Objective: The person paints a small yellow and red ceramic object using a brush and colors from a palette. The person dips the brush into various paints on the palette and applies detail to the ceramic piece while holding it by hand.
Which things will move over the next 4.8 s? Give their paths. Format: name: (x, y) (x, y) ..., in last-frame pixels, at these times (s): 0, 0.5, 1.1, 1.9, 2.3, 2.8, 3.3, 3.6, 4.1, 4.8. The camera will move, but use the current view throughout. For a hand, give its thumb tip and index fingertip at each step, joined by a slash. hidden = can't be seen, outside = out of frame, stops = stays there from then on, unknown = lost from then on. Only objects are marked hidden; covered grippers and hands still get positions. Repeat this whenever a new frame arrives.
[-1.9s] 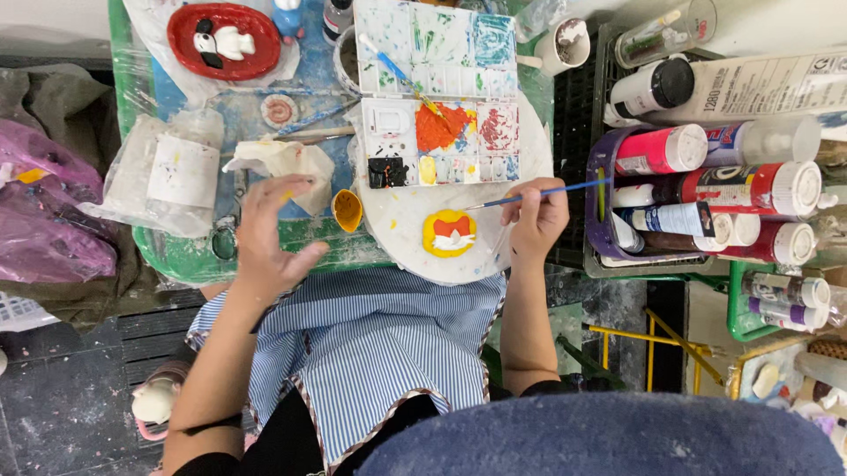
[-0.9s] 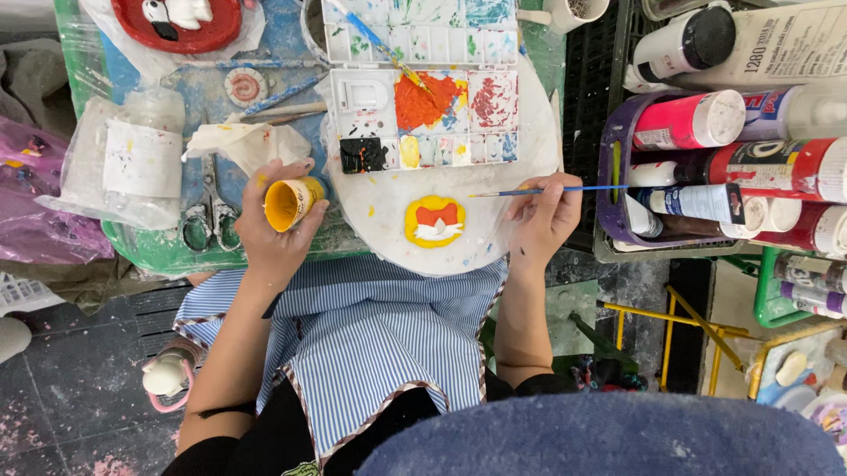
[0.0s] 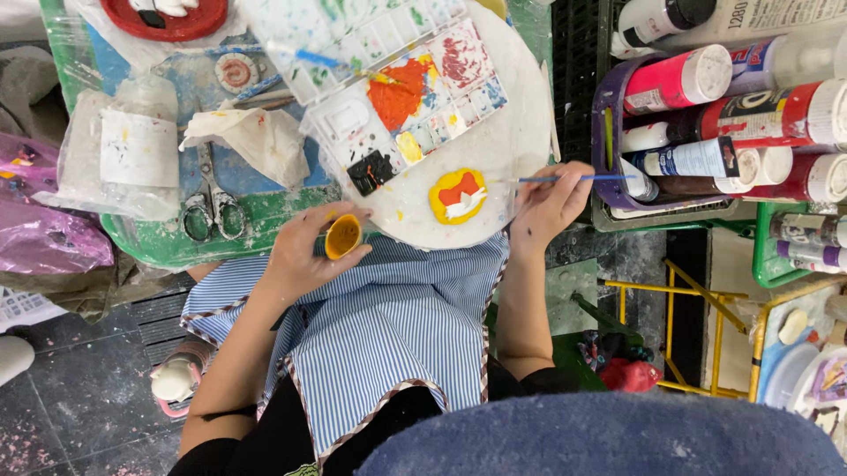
thin blue paintbrush: (562, 178) (560, 212) (582, 204) (587, 188) (587, 185) (600, 197) (458, 251) (415, 264) (327, 256) (324, 254)
cut-open yellow paint tube: (340, 237) (245, 201) (205, 158) (254, 146) (252, 145) (259, 170) (317, 225) (308, 230) (286, 234) (286, 232)
paintbrush with light blue grip: (331, 63) (332, 120) (362, 201) (383, 220) stops
white folding paint palette: (377, 73) (366, 98) (364, 145) (368, 167) stops
yellow and red ceramic piece: (458, 197) (486, 180) (505, 153) (508, 146) stops
left hand: (365, 247)/(345, 202) (289, 194)/(227, 156) (237, 172)/(197, 129) (278, 163)/(247, 125) (276, 163)/(245, 125) (285, 185)/(242, 142) (326, 228)/(309, 193) (317, 224)/(302, 200) (307, 223)/(279, 201) (305, 222)/(279, 202)
right hand: (577, 171)/(561, 176) (578, 205)/(560, 204) (596, 198)/(580, 199) (590, 177)/(578, 178) (591, 176)/(579, 177) (608, 191)/(594, 187) (457, 249)/(448, 242) (404, 262)/(403, 260) (325, 261)/(303, 251) (309, 256)/(296, 243)

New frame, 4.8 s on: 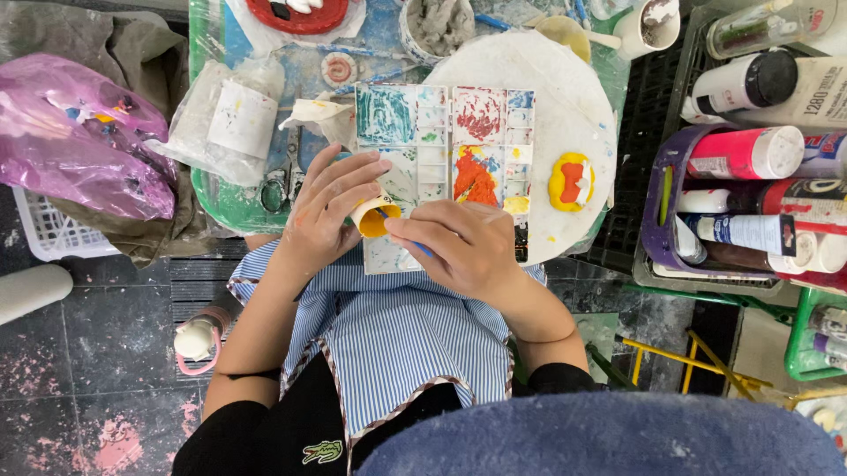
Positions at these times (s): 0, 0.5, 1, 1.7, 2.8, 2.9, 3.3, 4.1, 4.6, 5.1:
thin blue paintbrush: (410, 239) (606, 333) (637, 251) (634, 253) (639, 248) (636, 248) (637, 246) (614, 244) (598, 242) (593, 246)
cut-open yellow paint tube: (375, 214) (362, 193) (347, 176) (346, 175) (346, 175) (346, 174) (346, 176) (342, 182) (345, 186) (346, 189)
left hand: (385, 210)/(375, 187) (373, 190)/(362, 167) (360, 177)/(345, 156) (360, 175)/(341, 154) (360, 182)/(340, 156) (359, 181)/(341, 156) (359, 181)/(341, 155) (360, 184)/(338, 163) (366, 191)/(343, 166) (366, 194)/(343, 166)
right hand: (393, 238)/(392, 223) (605, 321)/(616, 311) (682, 271)/(663, 262) (681, 269)/(662, 262) (687, 264)/(670, 256) (683, 261)/(663, 255) (687, 264)/(669, 257) (626, 254)/(625, 248) (599, 249)/(605, 247) (596, 252)/(600, 253)

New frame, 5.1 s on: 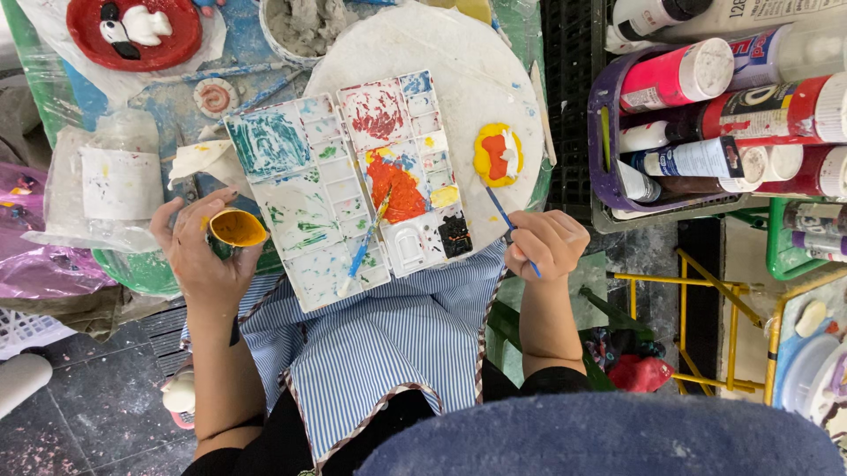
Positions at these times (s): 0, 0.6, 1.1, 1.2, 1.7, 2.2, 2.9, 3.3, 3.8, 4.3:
thin blue paintbrush: (508, 225) (556, 224) (350, 304) (327, 314) (268, 306) (251, 293) (459, 271) (530, 231) (517, 232) (517, 234)
cut-open yellow paint tube: (236, 229) (233, 235) (248, 265) (245, 266) (246, 259) (243, 264) (239, 246) (224, 244) stops
left hand: (264, 225)/(221, 208) (257, 232)/(216, 211) (273, 269)/(229, 238) (273, 268)/(225, 238) (272, 267)/(225, 234) (274, 269)/(225, 235) (262, 248)/(222, 219) (252, 243)/(210, 218) stops
right hand: (510, 231)/(518, 229) (595, 255)/(591, 238) (382, 325)/(392, 308) (357, 346)/(360, 330) (301, 331)/(272, 314) (279, 312)/(243, 303) (510, 268)/(505, 260) (571, 261)/(563, 247) (541, 251)/(535, 244) (540, 258)/(535, 242)

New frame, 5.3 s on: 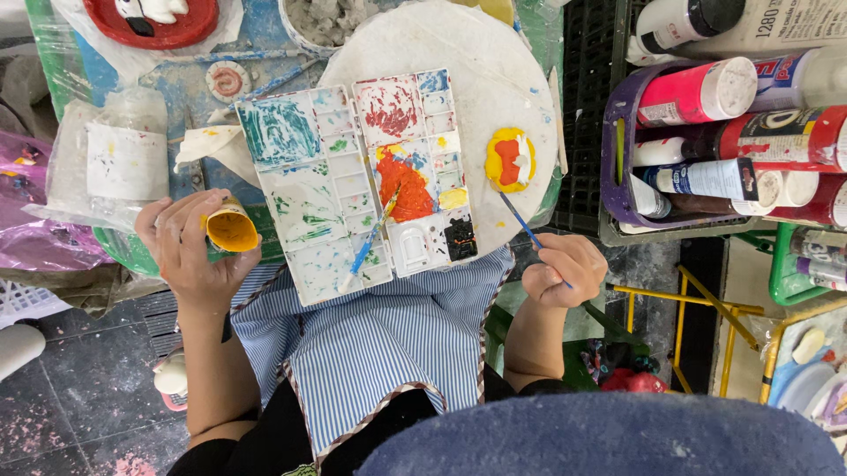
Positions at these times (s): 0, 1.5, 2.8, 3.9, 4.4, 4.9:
thin blue paintbrush: (529, 233) (584, 207) (533, 229) (580, 208) (588, 206) (572, 204)
cut-open yellow paint tube: (230, 226) (234, 224) (238, 223) (249, 224) (247, 222) (252, 209)
left hand: (257, 222)/(218, 199) (258, 222)/(225, 197) (260, 223)/(229, 195) (271, 222)/(239, 198) (275, 222)/(236, 196) (274, 213)/(240, 188)
right hand: (552, 261)/(548, 246) (658, 240)/(637, 233) (559, 259)/(557, 244) (648, 227)/(620, 219) (652, 223)/(624, 214) (638, 210)/(613, 205)

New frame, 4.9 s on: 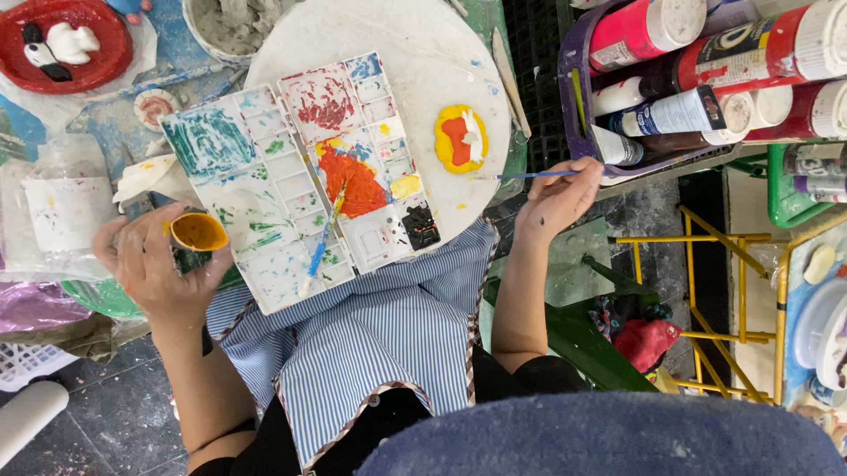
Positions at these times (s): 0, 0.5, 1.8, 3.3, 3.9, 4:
thin blue paintbrush: (536, 175) (539, 183) (545, 177) (560, 154) (500, 160) (507, 161)
cut-open yellow paint tube: (197, 234) (163, 257) (177, 264) (151, 279) (123, 265) (108, 247)
left hand: (223, 235)/(180, 216) (198, 256)/(156, 238) (207, 264)/(170, 245) (192, 271)/(121, 259) (162, 262)/(91, 246) (153, 242)/(69, 221)
right hand: (604, 170)/(578, 168) (609, 176)/(581, 176) (613, 174)/(585, 176) (623, 177)/(598, 169) (539, 169)/(533, 160) (549, 171)/(537, 157)

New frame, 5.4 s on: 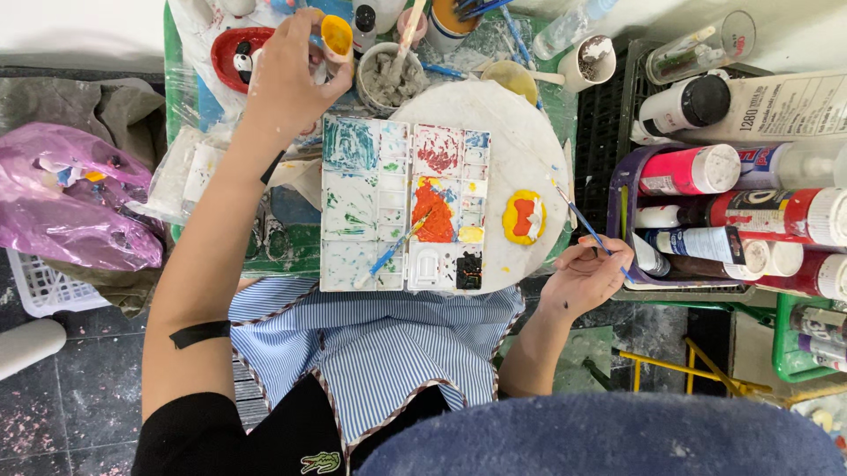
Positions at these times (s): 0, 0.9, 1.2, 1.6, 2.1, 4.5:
thin blue paintbrush: (588, 227) (587, 239) (576, 242) (569, 232) (559, 229) (555, 234)
cut-open yellow paint tube: (336, 38) (335, 41) (335, 55) (335, 55) (335, 55) hidden
left hand: (346, 63)/(322, 18) (339, 71)/(315, 19) (335, 159)/(311, 116) (392, 274)/(383, 246) (375, 258)/(371, 244) (411, 13)/(409, 4)
right hand: (625, 259)/(604, 246) (621, 259)/(601, 250) (608, 258)/(593, 246) (601, 251)/(585, 240) (593, 248)/(576, 237) (590, 252)/(574, 242)

